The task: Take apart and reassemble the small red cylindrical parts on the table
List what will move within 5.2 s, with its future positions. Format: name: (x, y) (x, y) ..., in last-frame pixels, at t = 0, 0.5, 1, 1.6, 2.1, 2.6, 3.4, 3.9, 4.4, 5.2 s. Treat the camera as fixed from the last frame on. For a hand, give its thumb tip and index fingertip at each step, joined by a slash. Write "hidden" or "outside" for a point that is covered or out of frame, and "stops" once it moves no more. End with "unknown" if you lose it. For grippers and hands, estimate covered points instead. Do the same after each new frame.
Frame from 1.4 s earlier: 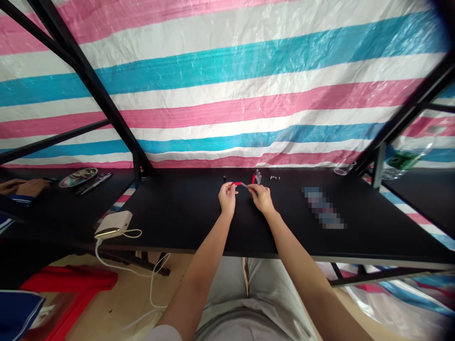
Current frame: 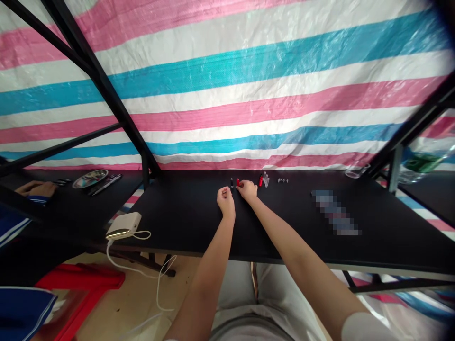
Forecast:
red cylindrical sleeve: (260, 182) (260, 182) (261, 182) (256, 186) (248, 190) (246, 187) (245, 187) (244, 187) (252, 190) (243, 182)
gray metal insert: hidden hidden hidden hidden hidden (259, 184) (253, 187) (252, 189) (255, 193) hidden
left hand: (228, 189)/(228, 188) (231, 189)/(232, 187) (259, 190)/(263, 178) (253, 189)/(255, 189) (246, 192)/(244, 192) (245, 190)/(243, 191) (242, 189)/(240, 188) (241, 188)/(239, 186) (249, 193)/(250, 185) (237, 189)/(237, 187)
right hand: (237, 187)/(239, 186) (251, 183)/(249, 179) (265, 195)/(263, 188) (261, 194)/(263, 186) (261, 192)/(264, 185) (261, 190)/(260, 189) (259, 193)/(256, 189) (258, 194)/(254, 190) (255, 195)/(255, 190) (243, 187)/(244, 187)

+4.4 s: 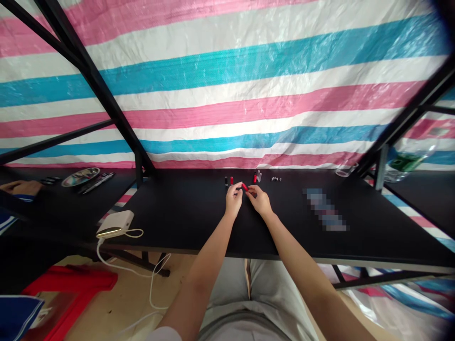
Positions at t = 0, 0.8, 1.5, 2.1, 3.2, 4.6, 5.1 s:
red cylindrical sleeve: (245, 188) (237, 180) (234, 184) (231, 187) stops
red cylindrical sleeve: (256, 179) (256, 179) (256, 179) (256, 178) (243, 187) (237, 182) (243, 183)
gray metal insert: (248, 191) hidden hidden (236, 185) stops
left hand: (242, 190)/(243, 183) (231, 187)/(230, 185) (240, 189)/(241, 188) (255, 191)/(255, 176) (241, 188)/(241, 189) (234, 185)/(233, 184) (242, 187)/(241, 181)
right hand: (248, 193)/(248, 188) (236, 185)/(237, 185) (258, 185)/(258, 183) (264, 184)/(263, 182) (253, 187)/(255, 181) (251, 187)/(249, 182) (248, 189)/(248, 182)

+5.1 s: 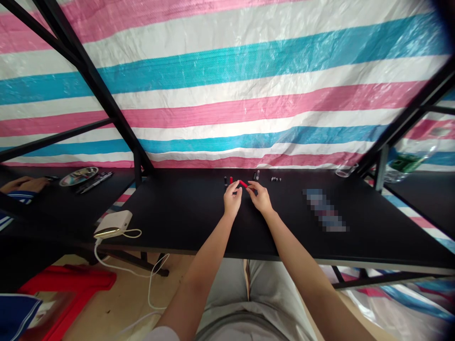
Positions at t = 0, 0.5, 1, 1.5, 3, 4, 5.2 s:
black cylindrical sleeve: (255, 177) (255, 177) (255, 177) hidden (243, 194) (239, 187) (247, 180)
left hand: (242, 188)/(240, 181) (238, 189)/(240, 185) (233, 188)/(235, 186) (233, 188)/(235, 186) (246, 194)/(248, 187) (242, 188)/(240, 186) (236, 187)/(235, 185)

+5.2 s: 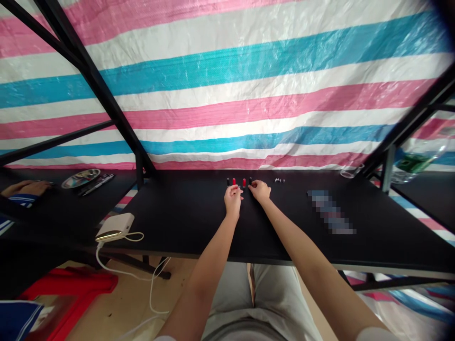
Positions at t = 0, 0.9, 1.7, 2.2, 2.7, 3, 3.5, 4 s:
black cylindrical sleeve: (250, 181) (251, 181) (251, 181) (251, 181) (251, 181) (251, 181) (253, 189) (246, 191)
right hand: (250, 186)/(251, 185) (258, 191)/(255, 189) (258, 192)/(255, 189) (254, 194)/(252, 190) (247, 194)/(247, 187) (247, 193)/(247, 186) (256, 189)/(255, 189) (253, 192)/(252, 188)

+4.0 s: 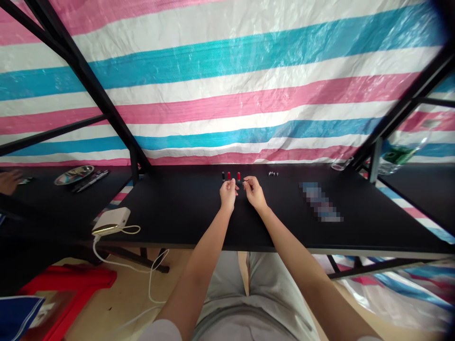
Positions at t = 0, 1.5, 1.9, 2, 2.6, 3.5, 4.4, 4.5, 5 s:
gray metal insert: (238, 180) (238, 180) (238, 180) (238, 180) (238, 180) hidden (245, 182) stops
gray metal insert: (244, 182) (240, 186) (241, 188) (247, 181) (252, 173) (256, 173) stops
left hand: (235, 179)/(235, 185) (237, 180)/(238, 184) (238, 182)/(238, 183) (237, 182)/(239, 184) (238, 184)/(241, 186) (241, 187)/(239, 178) (239, 181)/(242, 179) stops
right hand: (246, 184)/(245, 180) (241, 187)/(241, 186) (241, 188)/(242, 189) (246, 183)/(247, 183) (252, 174)/(253, 174) (256, 180)/(259, 174) (254, 181)/(253, 178) (253, 181)/(252, 179) (248, 181)/(247, 188)

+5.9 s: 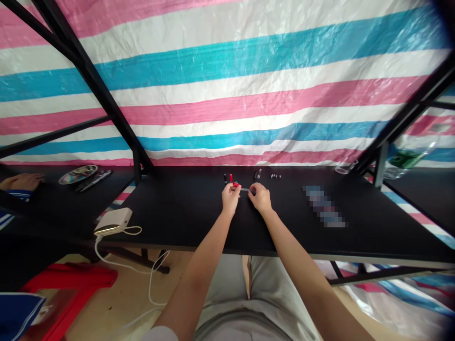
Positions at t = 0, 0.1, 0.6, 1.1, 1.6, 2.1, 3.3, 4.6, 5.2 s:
red cylindrical sleeve: (230, 185) (230, 185) (230, 185) (230, 185) (230, 185) (230, 185) (231, 185) (247, 184) (245, 183)
red cylindrical sleeve: (236, 185) (235, 185) (235, 185) (246, 185) (255, 178) stops
gray metal insert: (235, 182) (235, 182) (235, 182) (235, 182) (235, 182) (235, 182) (236, 183) (252, 184) (250, 183)
gray metal insert: (245, 190) (247, 187) (251, 182) (259, 183) (260, 178) stops
left hand: (240, 186)/(238, 186) (239, 185)/(237, 185) (241, 186)/(238, 185) (250, 187)/(249, 187) (255, 180)/(254, 179) (256, 179)/(253, 178) (230, 188)/(228, 183) (244, 183)/(244, 181) (246, 183)/(246, 184)
right hand: (250, 191)/(250, 190) (252, 189)/(253, 189) (254, 187)/(254, 186) (260, 183)/(260, 184) (260, 181)/(261, 181) (260, 179)/(260, 178) (257, 187)/(255, 187) (254, 184)/(252, 188) (252, 185)/(249, 188)

